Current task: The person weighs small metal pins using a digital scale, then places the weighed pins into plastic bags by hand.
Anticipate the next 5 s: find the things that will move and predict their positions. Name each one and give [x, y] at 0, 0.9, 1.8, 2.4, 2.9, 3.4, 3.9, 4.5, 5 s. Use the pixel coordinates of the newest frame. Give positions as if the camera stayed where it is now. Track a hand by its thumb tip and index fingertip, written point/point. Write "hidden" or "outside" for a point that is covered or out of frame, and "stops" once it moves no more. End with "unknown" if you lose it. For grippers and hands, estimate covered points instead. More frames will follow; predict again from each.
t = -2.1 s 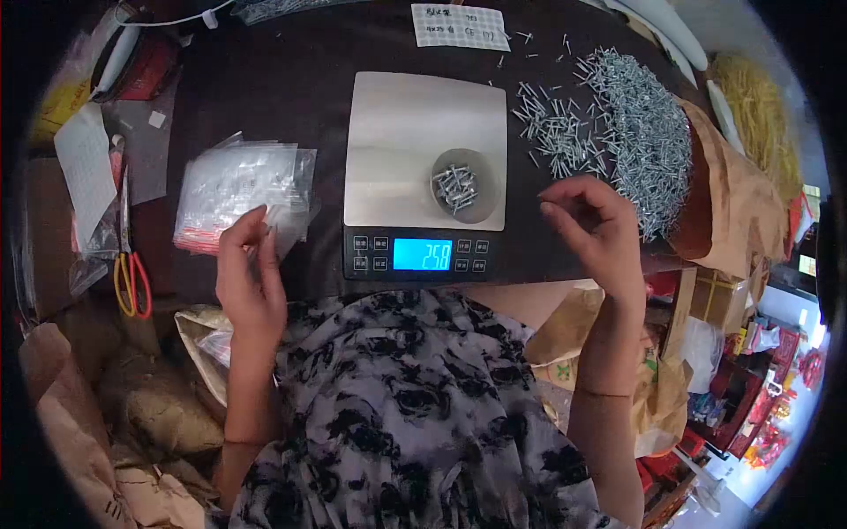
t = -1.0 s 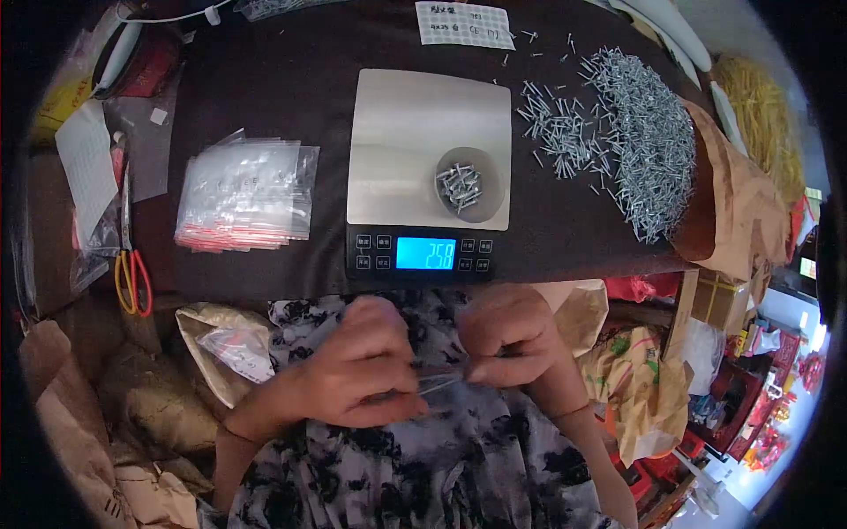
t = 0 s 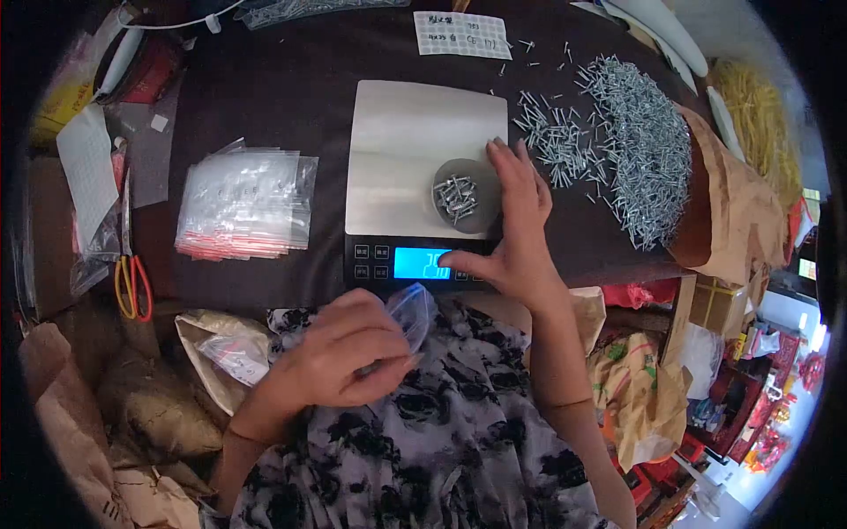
small translucent plastic cup: [466, 194] [488, 264] [470, 203] stops
small clear zip bag: [409, 320] [427, 271] [450, 323] [442, 344] [542, 356] hidden hidden hidden hidden
small clear zip bag: hidden hidden hidden hidden hidden [292, 193] [296, 204] [311, 210] [312, 252]
bunch of small metal pins: [455, 198] [478, 259] hidden hidden hidden hidden hidden hidden hidden
bunch of small metal pins: hidden hidden hidden hidden hidden [556, 142] [580, 162] [461, 197] [461, 204]
left hand: [404, 360]/[398, 352] [410, 310]/[411, 301] [419, 352]/[431, 335] [425, 374]/[421, 360] [322, 285]/[319, 269] [286, 255]/[292, 222] [282, 244]/[282, 232] [295, 249]/[295, 239] [291, 262]/[286, 263]
right hand: [440, 268]/[496, 148] [468, 291]/[463, 222] [482, 322]/[486, 301] [439, 383]/[472, 366] [544, 309]/[556, 316] [545, 157]/[572, 136] [570, 168]/[577, 148] [493, 201]/[485, 181] [556, 183]/[542, 163]

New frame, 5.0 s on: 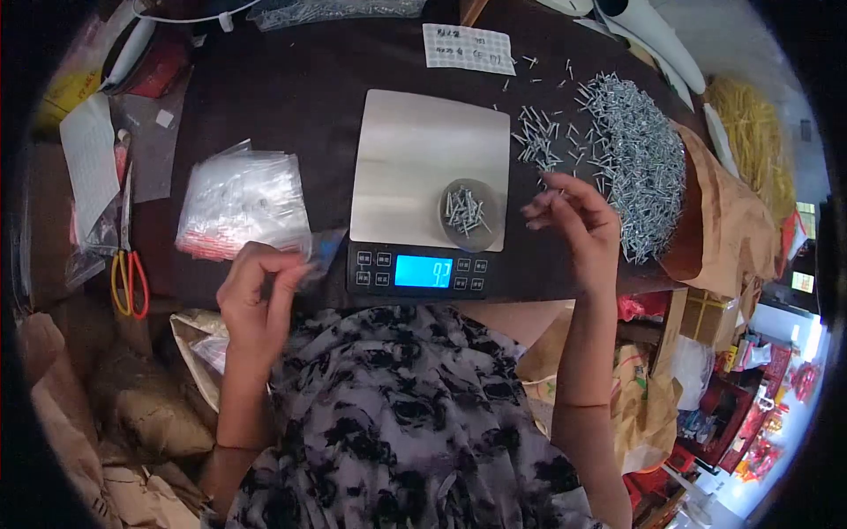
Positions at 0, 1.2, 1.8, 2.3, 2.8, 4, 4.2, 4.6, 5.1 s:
small clear zip bag: [318, 257] [443, 370] [406, 329] [382, 315] [383, 312] [355, 296] [289, 223] [267, 208] [265, 209]
left hand: [297, 265]/[292, 266] [435, 393]/[447, 357] [392, 364]/[371, 367] [387, 357]/[378, 349] [388, 345]/[382, 339] [340, 310]/[332, 310] [279, 260]/[273, 256] [289, 245]/[265, 223] [285, 247]/[262, 224]
right hand: [556, 198]/[543, 179] [452, 335]/[444, 340] [492, 290]/[492, 289] [554, 192]/[551, 179] [554, 199]/[552, 183] [526, 224]/[529, 212] stops

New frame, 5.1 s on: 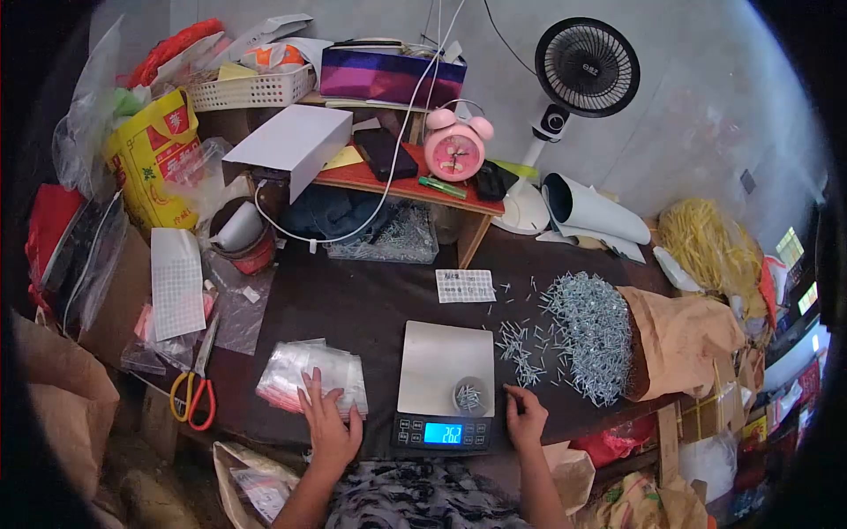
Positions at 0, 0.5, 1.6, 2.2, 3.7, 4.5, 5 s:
small clear zip bag: [341, 384] [344, 383] [365, 407] [376, 409] [459, 454] [474, 464] hidden
left hand: [352, 409]/[338, 392] [351, 409]/[339, 392] [361, 416]/[361, 411] [378, 425]/[380, 419] [447, 466]/[450, 454] [435, 464]/[423, 458] [392, 434]/[382, 432]
right hand: [511, 397]/[511, 388] [512, 397]/[512, 388] [498, 397]/[497, 388] [471, 402]/[476, 377] [467, 460]/[473, 454] [496, 472]/[510, 470] [531, 413]/[551, 382]

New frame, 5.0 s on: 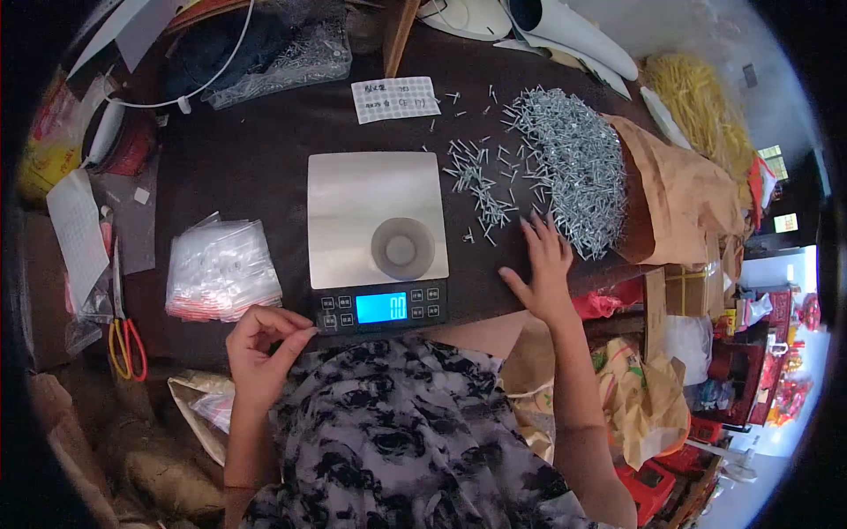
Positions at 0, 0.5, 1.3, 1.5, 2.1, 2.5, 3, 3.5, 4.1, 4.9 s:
small clear zip bag: hidden hidden hidden hidden hidden [251, 262] [259, 261] [252, 260] [248, 269] [402, 379]
bunch of small metal pins: [482, 185] [468, 166] [530, 165] [495, 191] [391, 252] stops
left hand: [305, 332]/[290, 332] [304, 330]/[290, 326] [299, 327]/[285, 327] [304, 328]/[289, 329] [275, 317]/[270, 309] [260, 303]/[262, 287] [256, 299]/[256, 294] [241, 298]/[245, 286] [212, 300]/[216, 281] [374, 399]/[359, 394]
right hand: [502, 269]/[527, 227] [448, 178]/[466, 138] [534, 136]/[529, 148] [496, 145]/[495, 170] [468, 165]/[457, 205] [476, 203]/[467, 229] [417, 250]/[417, 232] [442, 256]/[442, 235] [438, 253]/[434, 231] [423, 346]/[426, 341]

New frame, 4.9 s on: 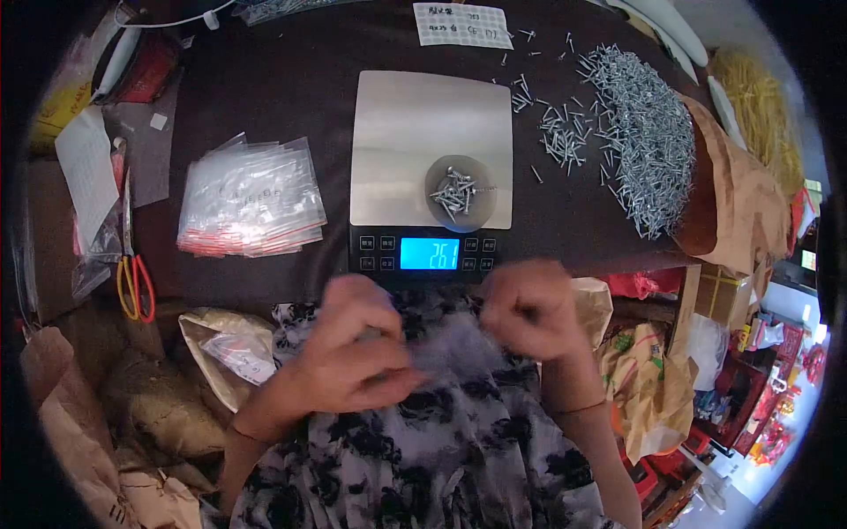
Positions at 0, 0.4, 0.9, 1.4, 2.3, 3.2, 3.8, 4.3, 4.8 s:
small translucent plastic cup: [459, 192] [459, 192] [488, 258] [469, 185] stops
small clear zip bag: [453, 349] [349, 237] [431, 262] [419, 256] [443, 311] hidden hidden hidden hidden
bunch of small metal pins: [454, 192] [454, 192] [466, 258] [411, 254] hidden hidden hidden hidden hidden
bunch of small metal pins: hidden hidden hidden hidden [555, 140] [571, 141] [571, 145] [510, 172] [463, 184]
left hand: [415, 368]/[399, 364] [344, 278]/[327, 282] [427, 304]/[425, 293] [403, 288]/[408, 272] [425, 334]/[411, 326] [358, 284]/[343, 277] [346, 281]/[335, 274] [358, 282]/[347, 278] [360, 283]/[348, 278]
right hand: [485, 314]/[487, 307] [487, 217]/[515, 146] [473, 284]/[454, 224] [465, 238]/[485, 152] [466, 340]/[496, 325] [559, 151]/[585, 132] [562, 148]/[568, 130] [513, 180]/[511, 151] [523, 116]/[519, 80]

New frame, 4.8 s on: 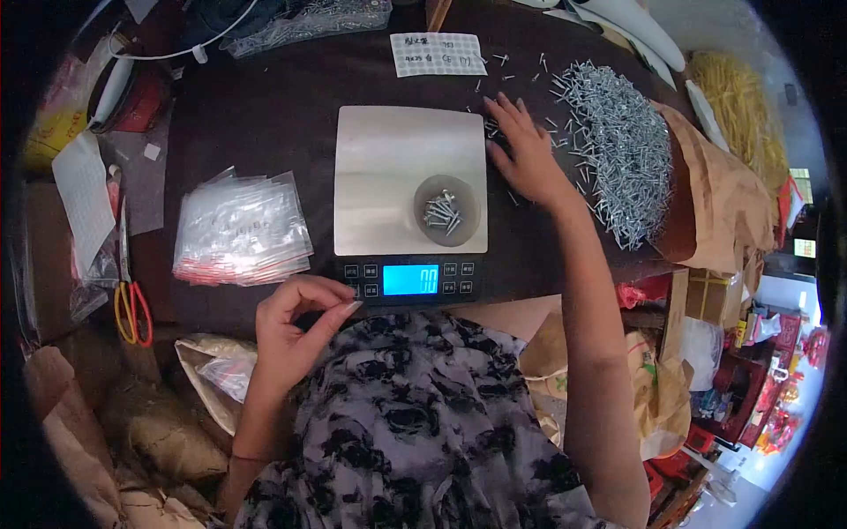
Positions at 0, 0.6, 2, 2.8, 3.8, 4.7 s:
small clear zip bag: hidden hidden [263, 236] [275, 270] [323, 321] [444, 404]
left hand: [345, 309]/[334, 305] [324, 302]/[314, 299] [278, 269]/[278, 258] [261, 292]/[257, 288] [335, 333]/[311, 312] [424, 422]/[417, 404]
right hand: [497, 141]/[492, 106] [543, 157]/[541, 143] [522, 205]/[533, 198] [554, 205]/[554, 197] [536, 208]/[540, 195] [450, 400]/[461, 386]

